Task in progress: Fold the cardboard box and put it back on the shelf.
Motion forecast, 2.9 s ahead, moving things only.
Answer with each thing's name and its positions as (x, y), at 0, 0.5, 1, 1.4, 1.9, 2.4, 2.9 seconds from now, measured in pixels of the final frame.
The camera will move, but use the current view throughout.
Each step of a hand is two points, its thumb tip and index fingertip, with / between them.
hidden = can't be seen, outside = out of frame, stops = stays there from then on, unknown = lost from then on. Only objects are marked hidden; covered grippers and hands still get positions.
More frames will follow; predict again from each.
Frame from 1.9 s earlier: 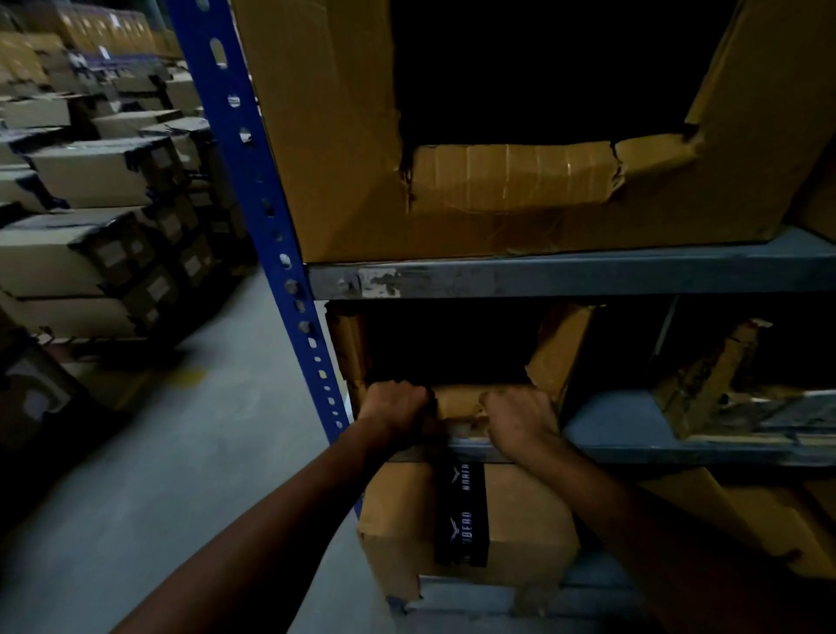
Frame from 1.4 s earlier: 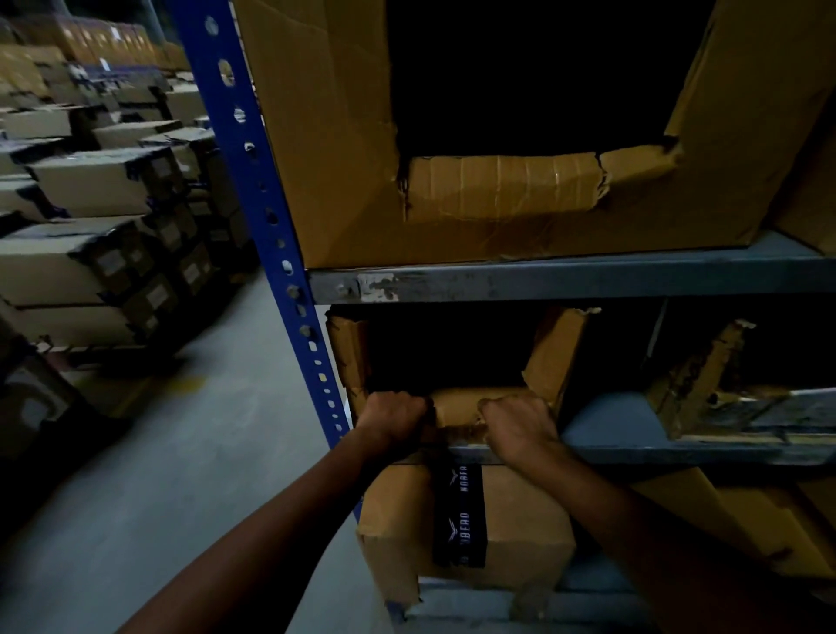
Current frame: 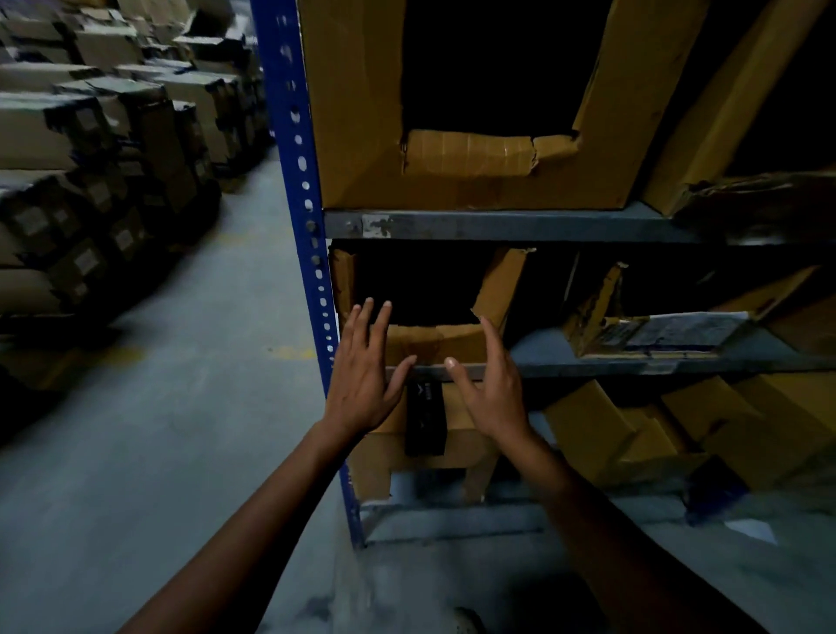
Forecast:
long plain cardboard box: (784, 425) (784, 425) (784, 425) (784, 425) (784, 425) (784, 425) outside
left hand: (413, 356)/(384, 303) (507, 369)/(483, 314) outside outside outside (827, 367)/(823, 379) (819, 399)/(797, 408)
right hand: (449, 359)/(484, 316) (547, 383)/(593, 344) outside outside outside outside outside

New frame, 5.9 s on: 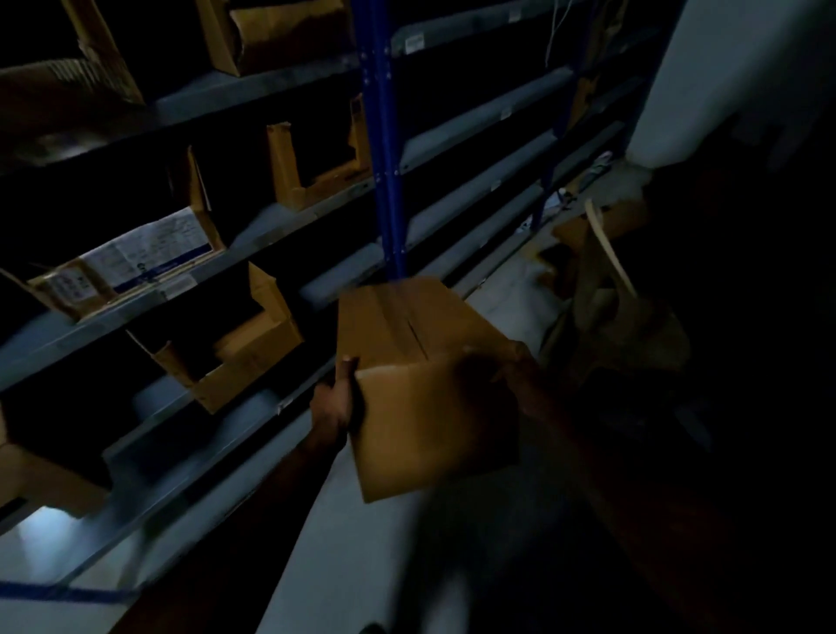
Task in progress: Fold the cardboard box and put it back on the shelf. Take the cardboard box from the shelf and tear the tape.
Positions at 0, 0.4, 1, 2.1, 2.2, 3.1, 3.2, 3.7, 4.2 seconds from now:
long plain cardboard box: (425, 386) (426, 470) (372, 414) (336, 404) (345, 392) (305, 362) (293, 359) (375, 376) (310, 511)
left hand: (346, 354)/(334, 377) (304, 368)/(331, 371) (174, 248)/(254, 271) (208, 184)/(222, 161) (193, 175)/(205, 145) (213, 341)/(204, 261) (200, 306)/(199, 241) (284, 236)/(298, 246) (275, 502)/(291, 351)

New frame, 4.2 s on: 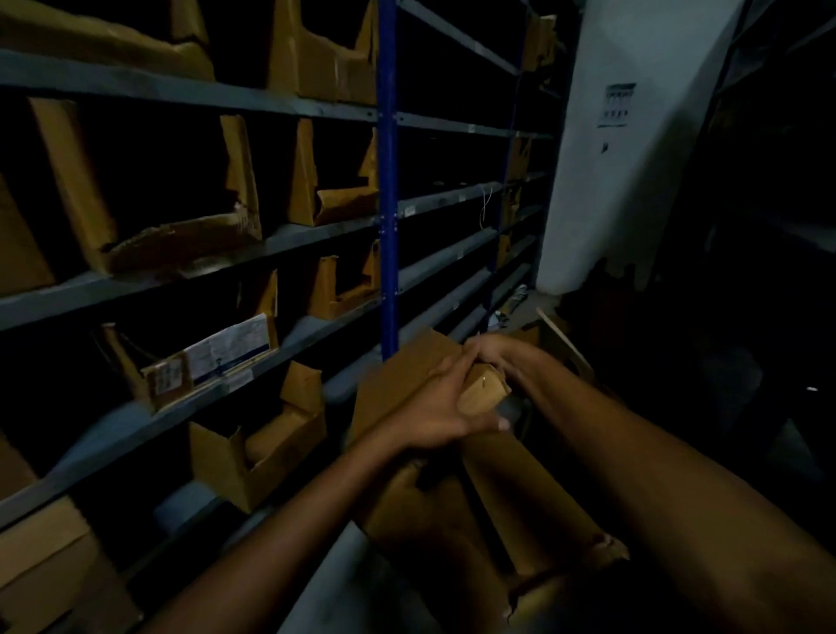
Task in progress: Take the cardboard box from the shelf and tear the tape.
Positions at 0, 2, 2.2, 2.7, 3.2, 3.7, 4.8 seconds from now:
long plain cardboard box: (470, 484) (459, 413) (459, 405) (454, 381) (444, 362) (425, 353) (376, 345)
left hand: (503, 421)/(484, 345) (403, 419)/(397, 428) (396, 411)/(391, 420) (403, 385)/(399, 393) (421, 373)/(418, 376) (403, 371)/(418, 374) (361, 361)/(347, 350)
right hand: (459, 362)/(456, 378) (526, 379)/(532, 376) (523, 367)/(521, 372) (501, 352)/(499, 356) (479, 332)/(477, 335) (456, 333)/(457, 339) (396, 321)/(397, 322)

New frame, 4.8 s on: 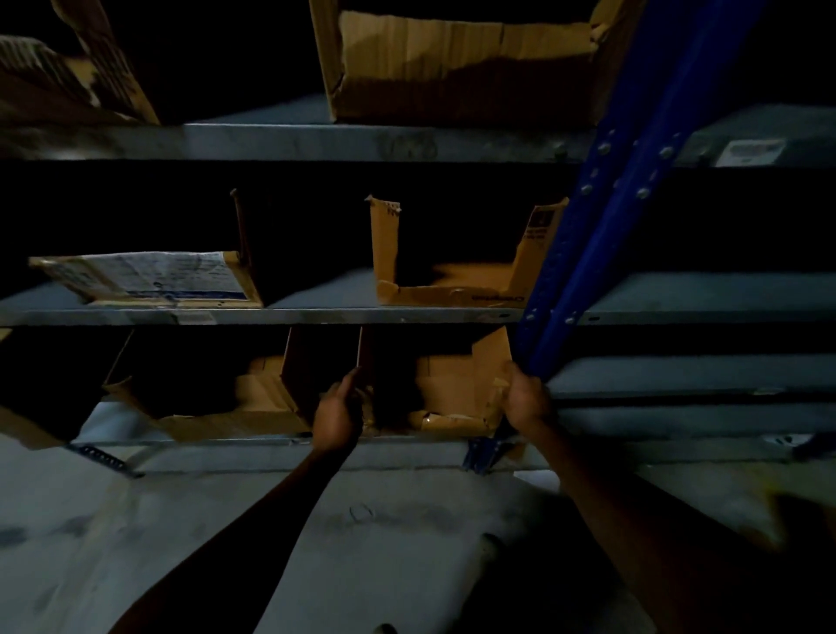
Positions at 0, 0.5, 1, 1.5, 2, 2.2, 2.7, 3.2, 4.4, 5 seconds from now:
long plain cardboard box: (434, 386) (434, 373) (436, 371) (435, 370) (435, 365) stops
low-front cardboard bin with flaps: (209, 392) (209, 392) (209, 392) (209, 392) (209, 392) (209, 392) (209, 392) (209, 392) (206, 405) (267, 362)
left hand: (351, 405)/(354, 370) (371, 339)/(375, 336) (370, 336)/(372, 331) (378, 344)/(373, 333) (365, 354)/(362, 340) (352, 387)/(350, 371) (281, 442)/(282, 409) (98, 611)/(80, 551) (68, 467)/(80, 439) (211, 374)/(204, 382)
right hand: (499, 376)/(515, 374) (508, 348)/(499, 340) (501, 365)/(490, 369) (505, 362)/(498, 339) (489, 401)/(493, 365) (464, 426)/(483, 377) (416, 461)/(445, 396) (316, 609)/(373, 514) (164, 484)/(188, 429) (271, 372)/(277, 368)

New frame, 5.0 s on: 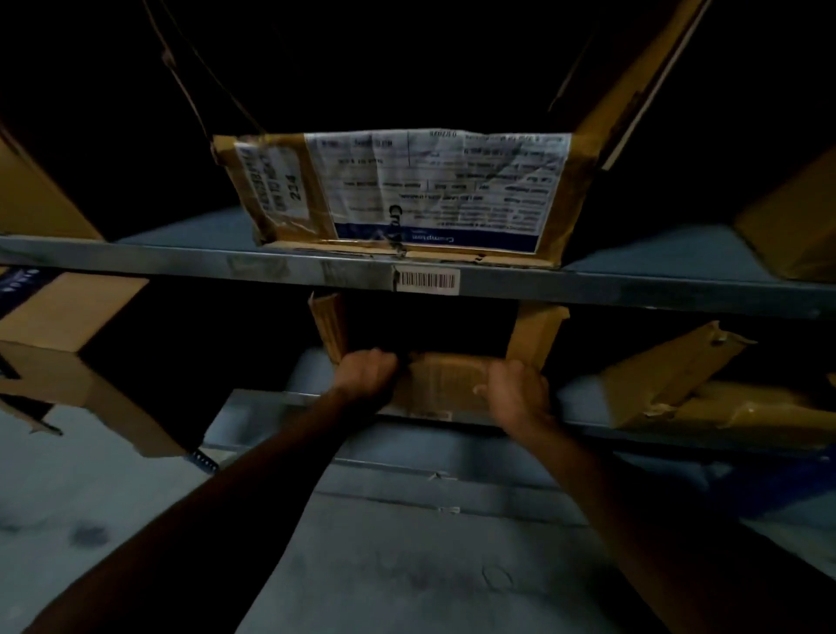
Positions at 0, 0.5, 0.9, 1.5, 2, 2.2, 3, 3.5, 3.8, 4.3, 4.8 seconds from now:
left hand: (393, 377)/(380, 388) (389, 367)/(382, 359) (395, 371)/(392, 352) (393, 370)/(393, 352) (392, 363)/(388, 355) (394, 371)/(396, 351) (35, 578)/(8, 427) outside outside outside outside/(42, 395)
right hand: (480, 383)/(483, 377) (475, 383)/(484, 378) (474, 387)/(483, 378) (473, 389)/(483, 378) (474, 382)/(484, 376) (479, 384)/(485, 377) (184, 561)/(276, 402) outside outside (56, 366)/(65, 322) (95, 409)/(83, 337)

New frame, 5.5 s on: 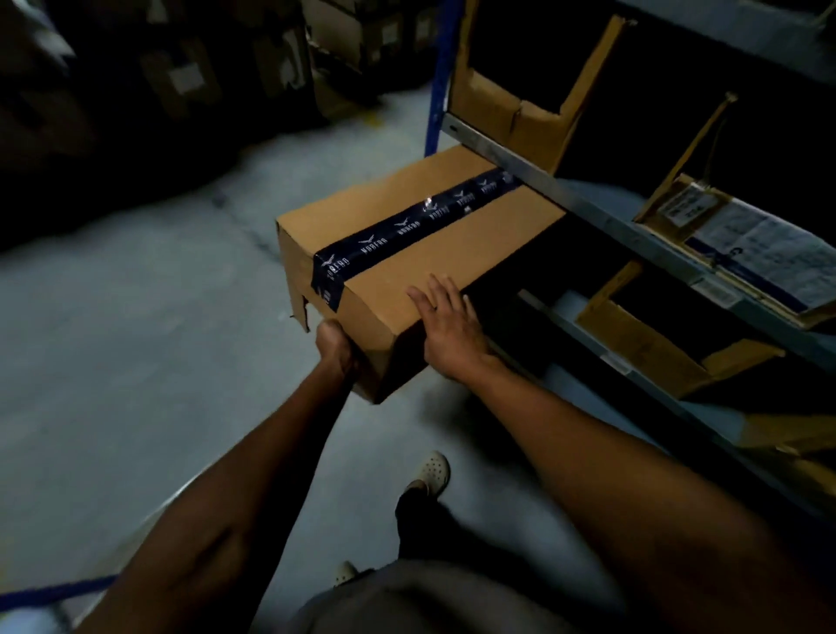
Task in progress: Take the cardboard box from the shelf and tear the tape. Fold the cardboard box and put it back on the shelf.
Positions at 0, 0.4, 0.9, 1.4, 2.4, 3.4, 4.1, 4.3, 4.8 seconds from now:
cardboard box with black printed tape: (405, 261) (254, 366) (152, 498) (230, 446) (309, 412) (300, 358) (341, 347) (348, 356) (371, 328)
left hand: (342, 321)/(355, 312) (144, 336)/(176, 355) (156, 408)/(116, 444) (180, 392)/(149, 423) (208, 343)/(194, 336) (205, 296)/(179, 251) (242, 315)/(235, 330) (244, 335)/(237, 337) (242, 312)/(243, 321)
right hand: (432, 345)/(413, 283) (303, 388)/(288, 346) (267, 395)/(257, 360) (211, 406)/(192, 374) (272, 339)/(278, 326) (334, 320)/(375, 279) (369, 325)/(393, 307) (390, 283)/(415, 296) (434, 381)/(439, 382)

